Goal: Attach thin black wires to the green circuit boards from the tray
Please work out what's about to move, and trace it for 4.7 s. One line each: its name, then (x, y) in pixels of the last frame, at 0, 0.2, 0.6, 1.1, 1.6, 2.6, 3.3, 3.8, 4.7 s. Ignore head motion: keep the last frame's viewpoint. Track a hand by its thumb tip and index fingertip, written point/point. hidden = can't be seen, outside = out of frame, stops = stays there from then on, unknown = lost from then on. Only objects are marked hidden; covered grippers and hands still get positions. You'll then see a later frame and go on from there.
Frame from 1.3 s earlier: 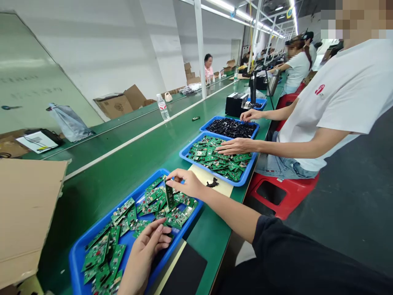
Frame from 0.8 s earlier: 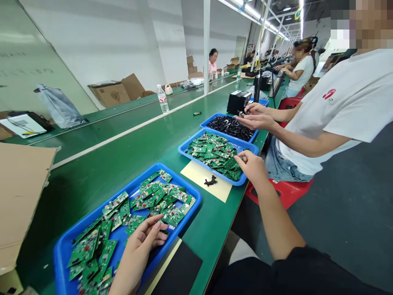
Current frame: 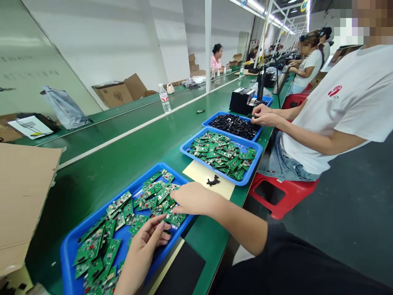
green circuit board: hidden hidden hidden (162, 219) (161, 220) (150, 223) (147, 239) (150, 250) (150, 254)
thin black wire strip: hidden hidden hidden hidden (179, 216) (170, 224) (159, 222) (157, 230) (158, 228)
left hand: (168, 223)/(166, 217) (167, 223)/(166, 218) (168, 223)/(168, 218) (158, 222)/(165, 216) (170, 232)/(163, 229) (138, 235)/(141, 217) (140, 233)/(145, 225) (155, 230)/(161, 234) (159, 235)/(158, 245)
right hand: (175, 210)/(177, 204) (170, 205)/(168, 205) (166, 209)/(166, 200) (152, 220)/(156, 211) (159, 212)/(161, 208) (150, 226)/(167, 220) (154, 232)/(155, 227) (162, 221)/(155, 223) (164, 216)/(152, 220)

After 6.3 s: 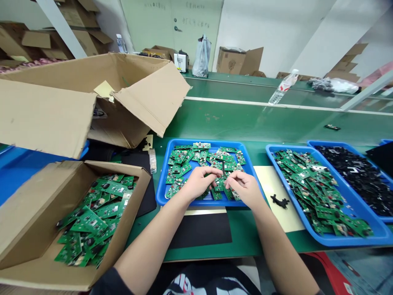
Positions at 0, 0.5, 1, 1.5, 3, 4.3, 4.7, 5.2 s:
green circuit board: (217, 181) (209, 170) (211, 179) (212, 179) (212, 180) (209, 177) (211, 180) (211, 179)
left hand: (217, 177)/(224, 177) (212, 171)/(211, 155) (220, 175)/(222, 176) (217, 176)/(223, 170) (218, 173)/(224, 171) (212, 171)/(220, 165) (215, 174)/(224, 168) (216, 172)/(224, 169)

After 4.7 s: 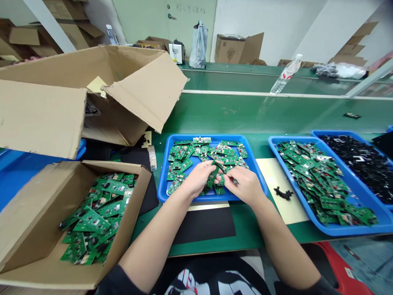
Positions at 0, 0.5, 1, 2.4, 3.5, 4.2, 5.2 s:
green circuit board: (212, 175) (212, 174) (214, 174) (219, 169) (224, 165) (225, 165) (232, 172)
thin black wire strip: (219, 167) (219, 167) (222, 165) (223, 162) (227, 165) (229, 164) (235, 168)
left hand: (216, 168)/(225, 163) (217, 167)/(225, 164) (219, 167)/(223, 174) (219, 165)/(220, 175) (220, 170)/(224, 160) (224, 170)/(230, 158) (236, 184)/(238, 166)
right hand: (227, 175)/(229, 184) (228, 175)/(229, 184) (232, 170)/(234, 179) (230, 167)/(229, 169) (226, 172)/(225, 170) (233, 169)/(233, 177) (235, 176)/(239, 181)

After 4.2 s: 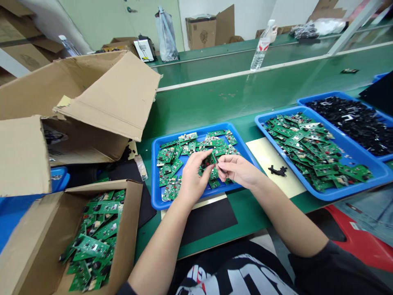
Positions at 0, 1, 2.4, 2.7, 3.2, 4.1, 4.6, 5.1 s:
green circuit board: (211, 161) (218, 166) (216, 164) (218, 165) (217, 163) (206, 168) (210, 169) (212, 171)
thin black wire strip: (215, 158) (221, 161) (217, 161) (220, 161) (217, 158) (204, 160) (208, 161) (211, 162)
left hand: (212, 165)/(214, 152) (224, 178)/(222, 160) (218, 169)/(216, 159) (222, 172)/(221, 162) (224, 172)/(216, 159) (210, 171)/(203, 157) (212, 170)/(207, 158) (215, 171)/(212, 159)
right hand: (218, 164)/(221, 170) (221, 170)/(228, 173) (221, 170)/(229, 172) (221, 168)/(226, 170) (219, 160)/(221, 155) (212, 165)/(212, 169) (215, 162)/(215, 166) (216, 160)/(213, 162)

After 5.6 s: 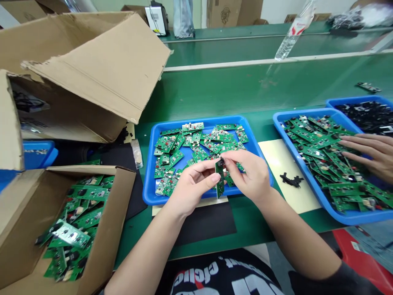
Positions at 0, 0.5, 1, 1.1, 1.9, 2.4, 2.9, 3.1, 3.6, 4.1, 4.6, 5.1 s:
green circuit board: (219, 177) (222, 168) (223, 170) (225, 170) (224, 169) (224, 169) (225, 167) (224, 171) (220, 177) (219, 174) (219, 175) (221, 179)
thin black wire strip: (220, 163) (225, 158) (225, 163) (225, 162) (229, 158) (228, 160) (229, 160) (226, 161) (219, 161) (218, 163) (219, 164) (223, 165)
left hand: (224, 177)/(224, 163) (226, 180)/(225, 162) (220, 174)/(224, 159) (219, 174)/(225, 161) (217, 174)/(226, 161) (221, 177)/(232, 163) (222, 178)/(232, 162) (224, 177)/(225, 160) (220, 173)/(219, 155) (220, 173)/(215, 154) (222, 176)/(217, 157) (223, 181)/(223, 166)
right hand: (228, 160)/(217, 158) (227, 160)/(228, 160) (227, 164)/(228, 166) (228, 166)/(226, 164) (225, 164)/(229, 170) (226, 160)/(230, 170) (233, 155)/(231, 168) (233, 155)/(230, 149) (227, 162)/(222, 163) (226, 168)/(224, 172) (226, 164)/(226, 167) (231, 162)/(223, 163)

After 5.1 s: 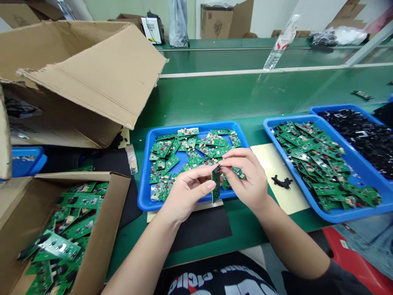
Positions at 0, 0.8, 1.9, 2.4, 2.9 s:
green circuit board: (216, 183) (219, 173) (214, 171) (209, 176) (210, 175)
thin black wire strip: (217, 169) (224, 163) (214, 165) (211, 167) (211, 167)
left hand: (218, 184)/(217, 170) (219, 184)/(221, 168) (208, 174)/(212, 167) (202, 173)/(211, 167) (202, 172)/(211, 167)
right hand: (225, 166)/(218, 167) (225, 168)/(227, 173) (218, 172)/(222, 180) (212, 174)/(216, 180) (215, 171)/(220, 179)

